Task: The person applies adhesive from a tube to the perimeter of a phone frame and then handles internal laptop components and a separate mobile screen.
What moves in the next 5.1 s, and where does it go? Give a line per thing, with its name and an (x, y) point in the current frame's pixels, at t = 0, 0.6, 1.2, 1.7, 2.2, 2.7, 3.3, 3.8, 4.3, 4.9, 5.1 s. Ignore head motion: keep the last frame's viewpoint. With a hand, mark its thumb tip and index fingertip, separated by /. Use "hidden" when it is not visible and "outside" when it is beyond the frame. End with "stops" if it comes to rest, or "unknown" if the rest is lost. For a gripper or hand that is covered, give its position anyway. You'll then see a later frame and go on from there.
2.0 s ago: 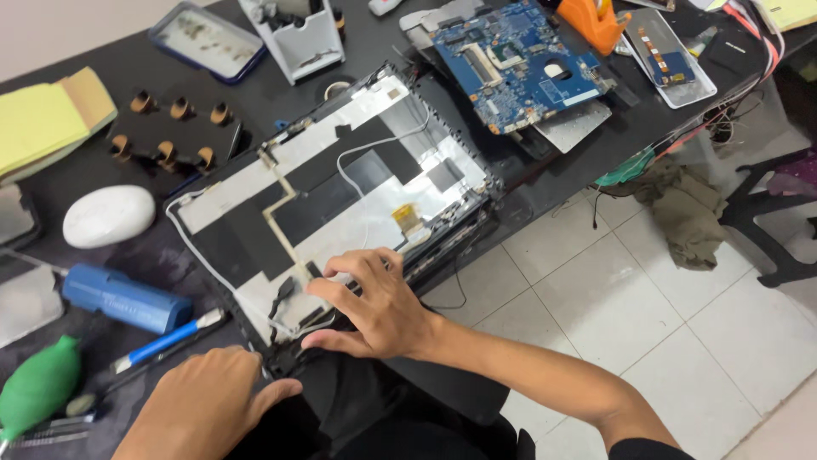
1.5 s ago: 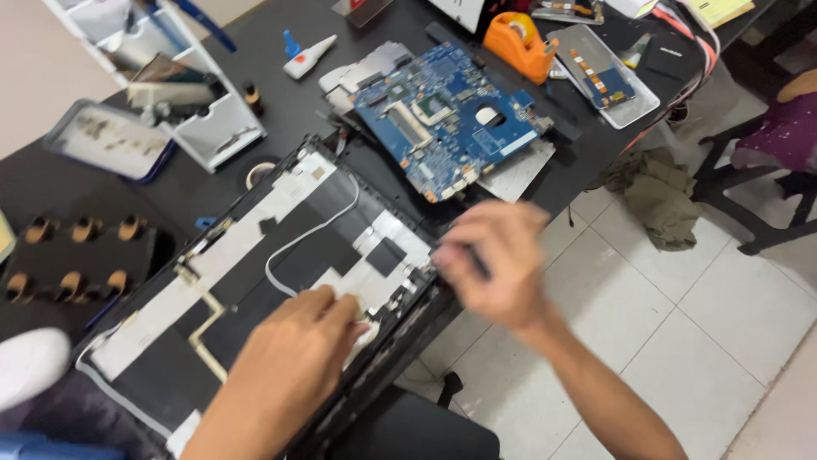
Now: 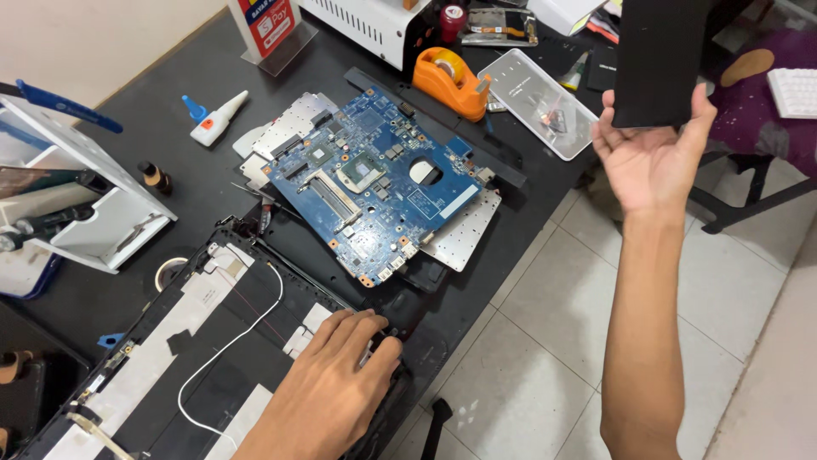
phone screen with orange flex cable: (659, 61) (604, 77) (454, 240) (396, 288) (405, 268) (555, 97) (542, 100) (542, 100) (542, 100) hidden hidden
left hand: (387, 372)/(388, 347) (396, 381)/(395, 355) (445, 387)/(436, 315) (416, 345)/(425, 319) (421, 331)/(424, 308) (421, 332)/(425, 299) (408, 309)/(414, 284) (403, 315)/(409, 296) (365, 374)/(373, 343) outside outside
right hand: (711, 92)/(633, 87) (655, 111)/(582, 106) (475, 337)/(563, 257) (429, 366)/(461, 303) (427, 344)/(443, 282) (537, 159)/(572, 122) (515, 160)/(541, 124) (463, 204)/(472, 169) (461, 203)/(465, 175) outside outside

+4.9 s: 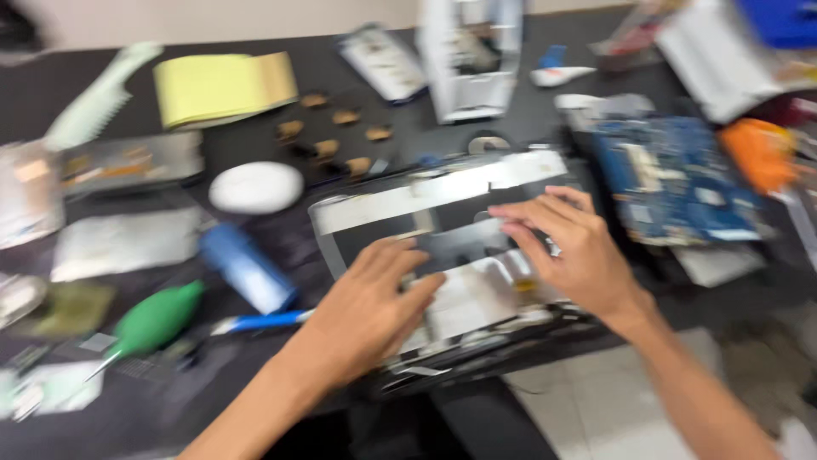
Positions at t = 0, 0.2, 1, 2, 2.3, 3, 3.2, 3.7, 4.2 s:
phone display panel with plain grey back: (125, 244) (125, 244) (174, 192) outside outside outside outside outside outside
left hand: (418, 312)/(438, 274) (332, 308)/(349, 270) (300, 340)/(288, 330) (99, 377)/(80, 339) (95, 416)/(74, 378) (48, 450)/(25, 414) outside outside outside
right hand: (510, 232)/(501, 218) (421, 247)/(445, 235) (294, 207)/(276, 144) (183, 366)/(154, 298) (191, 387)/(158, 367) (136, 405)/(118, 410) (109, 408)/(80, 419) outside outside

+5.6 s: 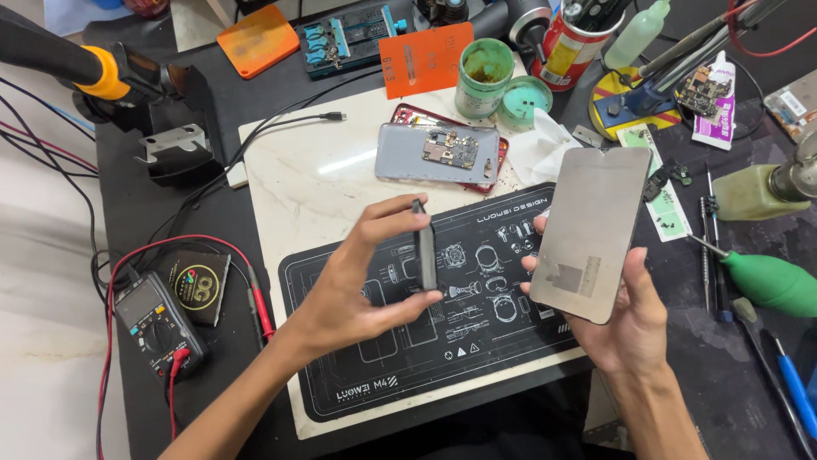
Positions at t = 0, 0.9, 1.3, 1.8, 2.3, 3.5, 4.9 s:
phone display panel with plain grey back: (591, 233) (485, 280) (483, 281) (482, 286) (478, 292) (472, 294) (467, 359)
black phone frame with silver inner plate: (424, 248) (461, 278) (469, 281) (471, 286) (470, 293) (466, 295) hidden
left hand: (437, 308)/(422, 222) (459, 291)/(460, 193) (472, 295)/(472, 194) (476, 302)/(479, 200) (474, 306)/(478, 205) (471, 299)/(477, 206) (446, 312)/(504, 269)
right hand: (645, 249)/(571, 209) (474, 336)/(497, 253) (475, 337)/(493, 256) (471, 342)/(490, 260) (467, 346)/(486, 263) (472, 338)/(482, 267) (519, 282)/(484, 259)

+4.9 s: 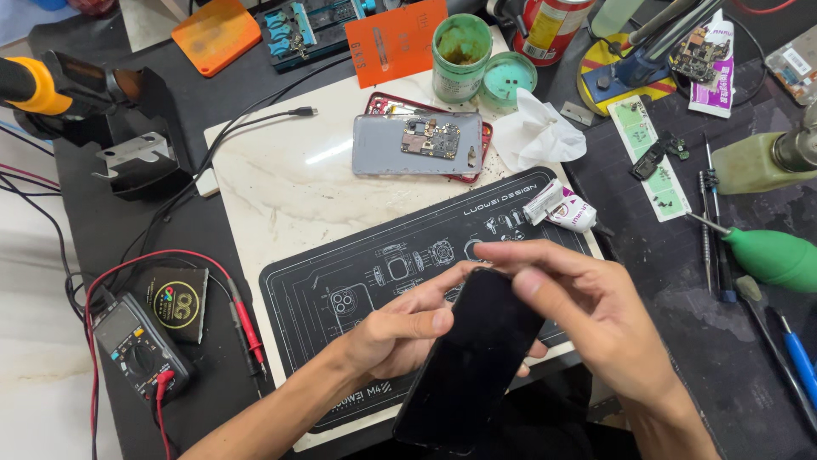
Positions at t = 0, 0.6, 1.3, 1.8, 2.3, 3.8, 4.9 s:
phone display panel with plain grey back: (470, 362) (476, 369) (468, 301) (469, 296) (467, 332) (501, 368) (442, 365)
black phone frame with silver inner plate: hidden (468, 365) hidden hidden hidden (493, 362) hidden
left hand: (445, 315)/(506, 264) (472, 356)/(508, 282) (474, 311)/(489, 242) (477, 314)/(491, 242) (458, 355)/(501, 289) (478, 383)/(514, 353) (446, 351)/(501, 312)
right hand: (522, 279)/(485, 255) (510, 324)/(497, 312) (552, 247)/(514, 227) (525, 250)/(519, 236) (593, 264)/(531, 263) (531, 384)/(541, 353) (509, 365)/(527, 322)

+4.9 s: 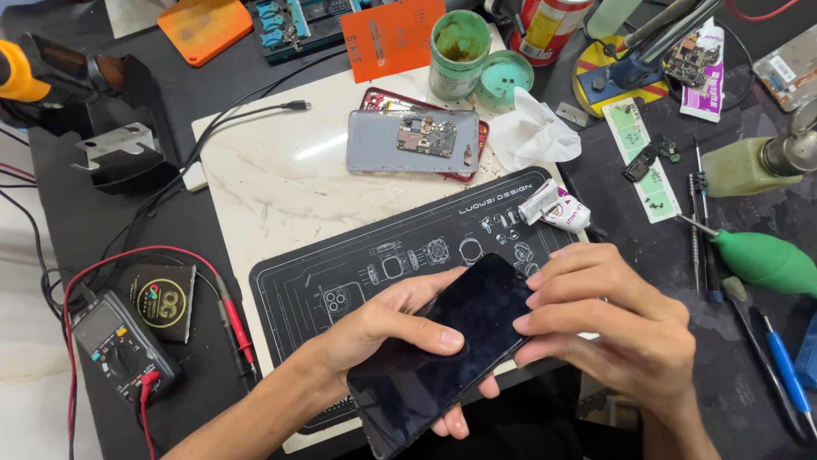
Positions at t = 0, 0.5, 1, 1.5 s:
phone display panel with plain grey back: (444, 354) (435, 331) (427, 277) (431, 288)
left hand: (450, 340)/(503, 300) (454, 309)/(491, 287) (434, 252)/(454, 235) (430, 263)/(448, 254)
right hand: (513, 354)/(533, 311) (516, 310)/(505, 297) (439, 360)/(458, 314) (457, 334)/(462, 322)

